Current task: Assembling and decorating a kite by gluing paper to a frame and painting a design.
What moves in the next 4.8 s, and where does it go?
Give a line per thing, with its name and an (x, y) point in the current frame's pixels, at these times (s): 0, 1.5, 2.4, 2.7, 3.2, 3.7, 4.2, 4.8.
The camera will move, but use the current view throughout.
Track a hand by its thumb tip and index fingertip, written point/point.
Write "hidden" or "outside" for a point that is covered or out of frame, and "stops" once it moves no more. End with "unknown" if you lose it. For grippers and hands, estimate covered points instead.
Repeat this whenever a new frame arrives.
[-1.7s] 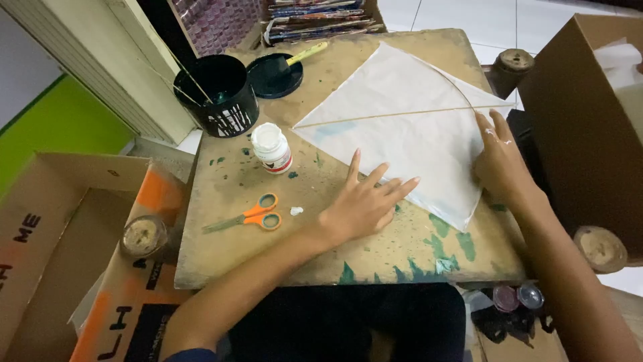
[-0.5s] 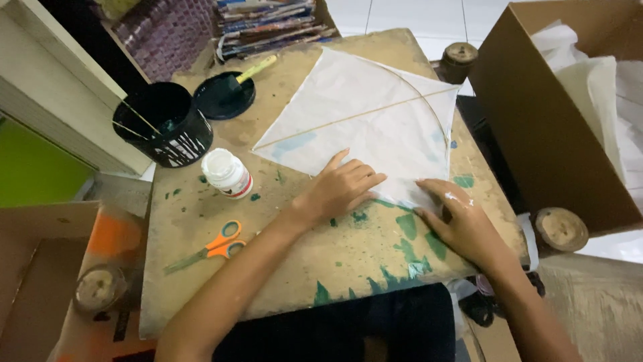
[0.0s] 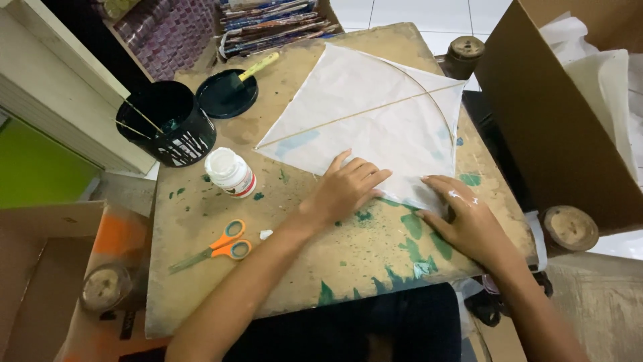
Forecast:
left hand: (381, 191)/(390, 169) (408, 205)/(417, 187) (418, 202)/(425, 182) (417, 201)/(424, 181) (415, 201)/(422, 182) (407, 192)/(419, 180) (399, 182)/(413, 170) (345, 186)/(354, 165)
right hand: (426, 216)/(425, 182) (446, 210)/(438, 185) (450, 210)/(437, 183) (440, 220)/(436, 184) (444, 213)/(431, 182) (448, 211)/(440, 167) (450, 209)/(441, 166) (388, 193)/(381, 153)

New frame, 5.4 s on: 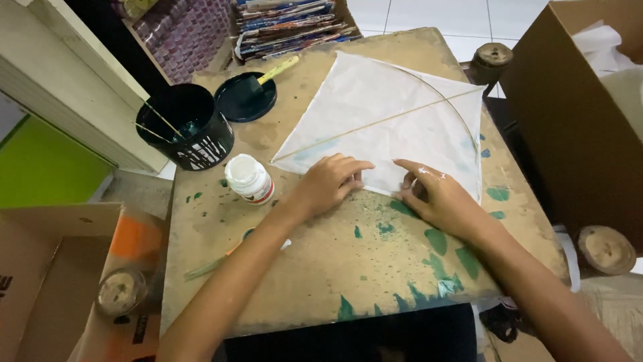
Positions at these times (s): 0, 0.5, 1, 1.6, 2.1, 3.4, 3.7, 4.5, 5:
white paper kite with bamboo frame: (393, 122) (391, 120) (392, 121) (395, 121) (395, 122) (392, 134) (386, 137) (381, 141) (403, 144)
left hand: (361, 183)/(373, 166) (361, 175)/(374, 161) (362, 173)/(372, 154) (361, 179)/(372, 160) (372, 186)/(375, 158) (363, 183)/(352, 158) (364, 186)/(345, 157) (351, 200)/(338, 165) (363, 191)/(355, 157)
right hand: (406, 198)/(398, 159) (405, 191)/(398, 158) (409, 186)/(401, 158) (411, 196)/(407, 163) (396, 193)/(399, 158) (410, 211)/(407, 166) (393, 223)/(396, 171) (390, 225)/(391, 171) (401, 218)/(405, 171)

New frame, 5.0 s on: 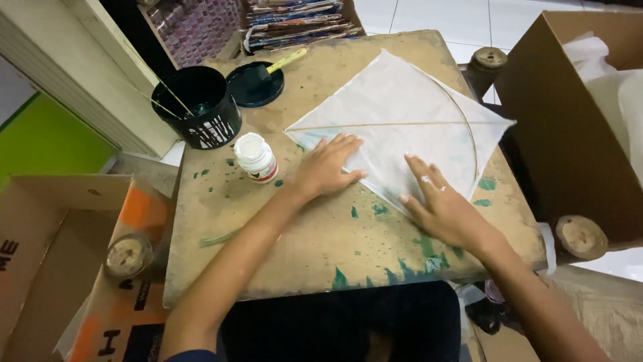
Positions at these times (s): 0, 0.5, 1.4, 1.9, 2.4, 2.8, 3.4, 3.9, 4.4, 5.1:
white paper kite with bamboo frame: (406, 132) (413, 147) (406, 142) (412, 149) (410, 154) (410, 156) (407, 149) stops
white glue jar with red label: (257, 159) (257, 159) (257, 159) (257, 159) (257, 159) (257, 159) (257, 159) (243, 151) (251, 140) (264, 154)
left hand: (365, 173)/(360, 142) (345, 153)/(341, 133) (348, 162)/(338, 138) (346, 169)/(341, 143) (341, 163)/(338, 141) (332, 154)/(332, 134) (268, 146)/(271, 128) (242, 163)/(226, 128) (264, 156)/(254, 119) (271, 171)/(272, 141)
right hand: (401, 197)/(407, 154) (402, 196)/(399, 149) (356, 184)/(363, 142) (362, 185)/(369, 140) (361, 176)/(372, 140) (358, 170)/(370, 138) (316, 146)/(320, 109) (259, 155)/(239, 122) (282, 155)/(273, 127) (307, 182)/(290, 166)

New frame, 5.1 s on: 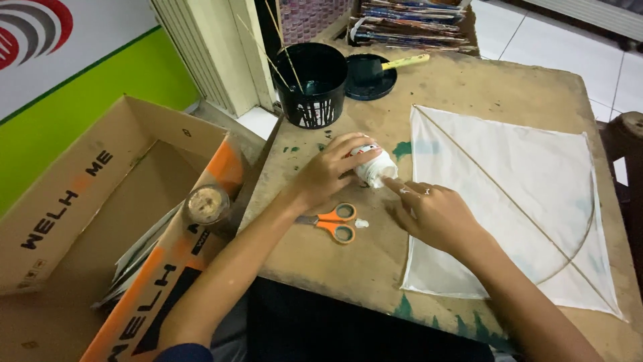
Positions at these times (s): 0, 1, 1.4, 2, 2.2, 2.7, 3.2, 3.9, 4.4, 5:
white paper kite with bamboo frame: (504, 199) (504, 199) (504, 199) (504, 199) (502, 200) (526, 210) (528, 203) (532, 193) stops
white glue jar with red label: (372, 163) (374, 163) (355, 145) (358, 156) stops
left hand: (362, 178)/(381, 151) (367, 182)/(379, 148) (361, 172)/(340, 107) (383, 166)/(383, 138) (416, 195)/(430, 168) (403, 186)/(416, 157) (412, 180)/(423, 164) (415, 206)/(415, 202) (429, 214)/(437, 203) (433, 210)/(434, 205)
right hand: (401, 203)/(387, 181) (399, 199)/(384, 181) (413, 176)/(407, 148) (471, 194)/(474, 170) (446, 214)/(468, 179) (489, 251)/(484, 200) (458, 210)/(482, 172) (490, 225)/(489, 181) (489, 211)/(489, 175) (490, 213)/(488, 178)

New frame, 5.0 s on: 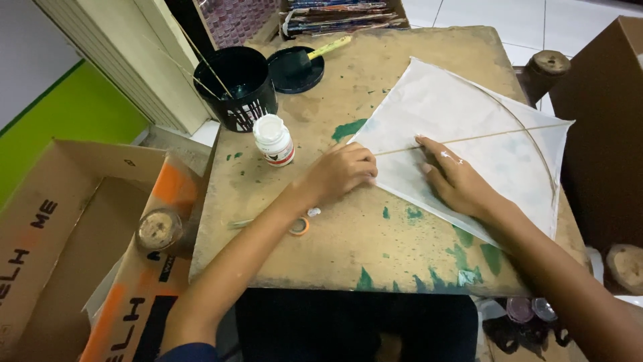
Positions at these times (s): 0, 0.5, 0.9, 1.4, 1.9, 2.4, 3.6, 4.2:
left hand: (375, 180)/(376, 174) (367, 182)/(368, 180) (359, 187)/(358, 183) (356, 182)/(356, 180) (357, 184)/(363, 172) (358, 181)/(362, 167) (369, 183)/(370, 166) (371, 178)/(371, 163)
right hand: (427, 171)/(420, 138) (423, 176)/(407, 158) (409, 192)/(376, 182) (437, 200)/(411, 196) (396, 211)/(381, 189) (441, 217)/(423, 200) (409, 200)/(409, 162) (408, 195)/(407, 162)

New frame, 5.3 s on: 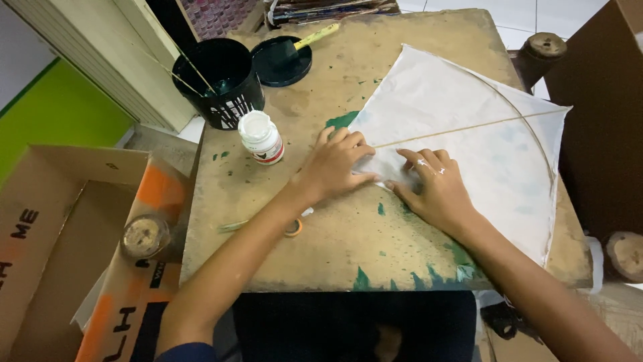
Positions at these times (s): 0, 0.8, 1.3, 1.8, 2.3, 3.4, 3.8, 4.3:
white paper kite with bamboo frame: (462, 138) (462, 142) (463, 146) (466, 147) (462, 147) (469, 149) stops
left hand: (377, 178)/(373, 155) (390, 182)/(376, 154) (393, 184)/(375, 152) (374, 180)/(369, 151) (373, 184)/(361, 162) (335, 156)/(342, 150) (335, 153)/(342, 152) (337, 148)/(343, 148)
right hand: (392, 185)/(397, 150) (415, 191)/(418, 151) (415, 202)/(417, 160) (451, 191)/(449, 148) (429, 192)/(425, 153) (451, 188)/(453, 151) (450, 190)/(451, 150) (448, 193)/(445, 151)

